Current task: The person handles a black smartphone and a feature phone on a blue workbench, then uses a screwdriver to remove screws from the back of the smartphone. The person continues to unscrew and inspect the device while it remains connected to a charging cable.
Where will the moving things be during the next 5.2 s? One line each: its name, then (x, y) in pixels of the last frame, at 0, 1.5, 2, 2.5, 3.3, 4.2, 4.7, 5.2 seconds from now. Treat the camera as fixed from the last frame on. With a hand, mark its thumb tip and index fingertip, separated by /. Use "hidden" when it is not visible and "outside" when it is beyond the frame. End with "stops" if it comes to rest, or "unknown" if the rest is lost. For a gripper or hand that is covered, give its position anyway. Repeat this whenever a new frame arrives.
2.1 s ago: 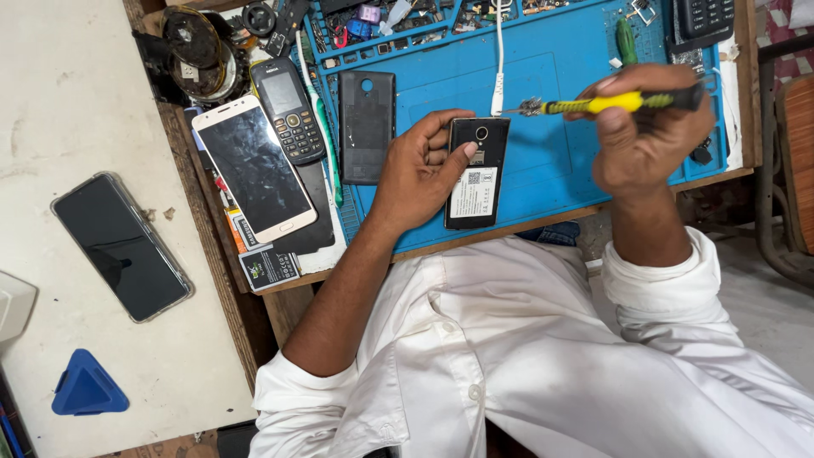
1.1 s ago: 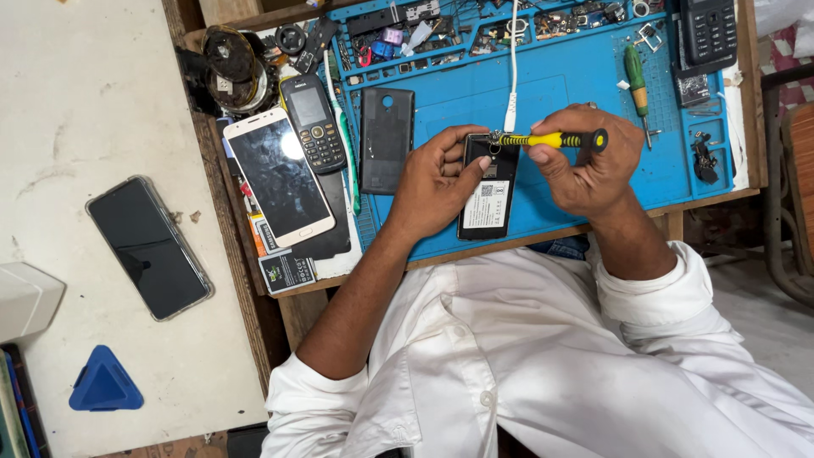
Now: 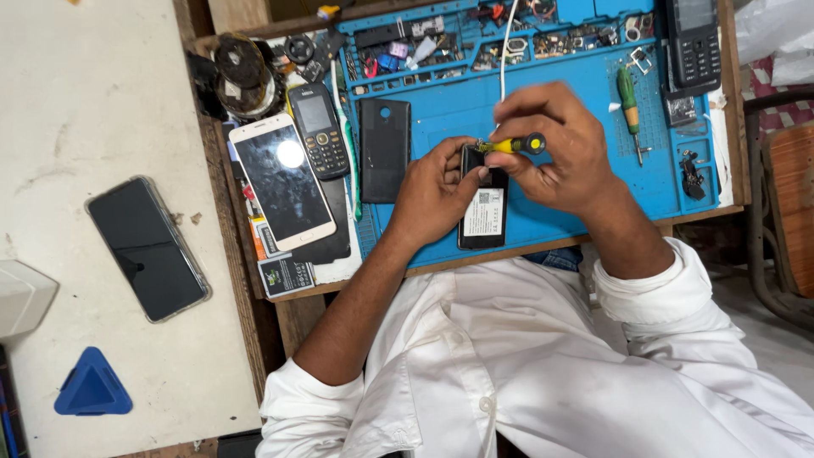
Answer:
yellow and black screwdriver: (506, 146) (532, 135) (521, 152) (536, 130) (531, 127) (540, 129) (585, 105) (660, 84)
right hand: (488, 164)/(504, 137) (485, 143)/(543, 104) (488, 154)/(524, 128) (495, 146)/(541, 110) (491, 156)/(540, 116) (502, 149)/(551, 112) (549, 123)/(631, 80) (635, 95)/(723, 59)

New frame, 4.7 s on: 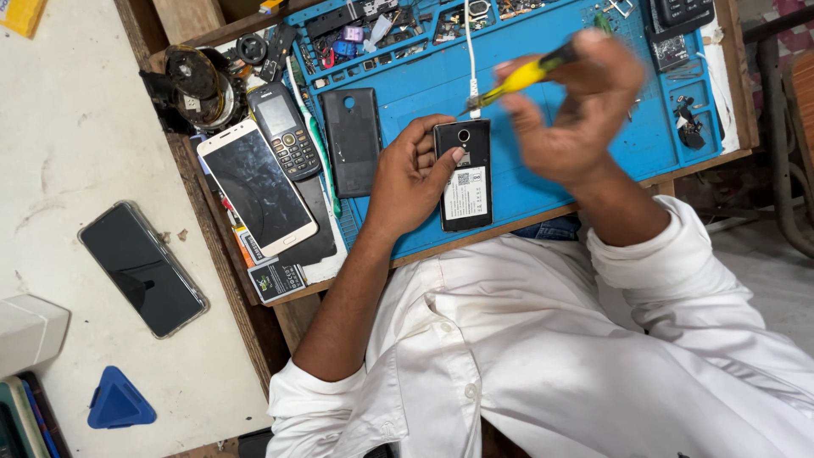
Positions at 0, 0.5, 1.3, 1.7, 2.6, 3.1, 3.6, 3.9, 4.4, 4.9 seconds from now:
black smartphone with exposed battery: (464, 176) (464, 177) (407, 190) (400, 197) (443, 177) (448, 174) (430, 158) (416, 147) (400, 126) (390, 129)
yellow and black screwdriver: (521, 78) (617, 38) (612, 52) (605, 60) (535, 94) stops
left hand: (458, 153)/(453, 121) (458, 155)/(454, 126) (380, 132)/(408, 129) (381, 126)/(404, 140) (398, 133)/(416, 127) (438, 165)/(428, 146) (409, 156)/(396, 136) (376, 136)/(371, 120) (425, 134)/(414, 89) (408, 126)/(395, 91)
right hand: (507, 97)/(581, 39) (604, 51)/outside (585, 61)/(633, 5) (574, 65)/(603, 9) (465, 154)/(473, 136) (466, 166)/(479, 156) (463, 170)/(469, 141) (460, 162)/(467, 145) (459, 137)/(457, 126) (442, 153)/(455, 148)

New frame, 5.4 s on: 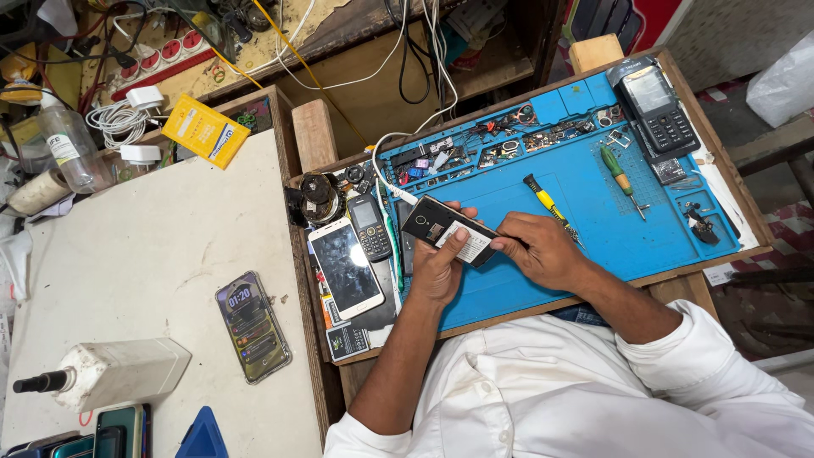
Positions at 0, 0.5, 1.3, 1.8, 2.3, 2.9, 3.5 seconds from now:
black smartphone with exposed battery: (450, 232) (450, 231) (449, 234) (452, 230) (474, 228) (484, 240) (478, 241)
left hand: (464, 231)/(455, 207) (463, 227)/(453, 205) (457, 231)/(448, 208) (459, 227)/(454, 201) (481, 226)/(477, 202) (494, 232)/(450, 184) (498, 236)/(431, 186)
right hand: (491, 246)/(500, 245) (488, 253)/(503, 251) (480, 271)/(481, 263) (482, 266)/(486, 257) (510, 209)/(517, 210) (501, 216)/(508, 215) (496, 214)/(505, 214)

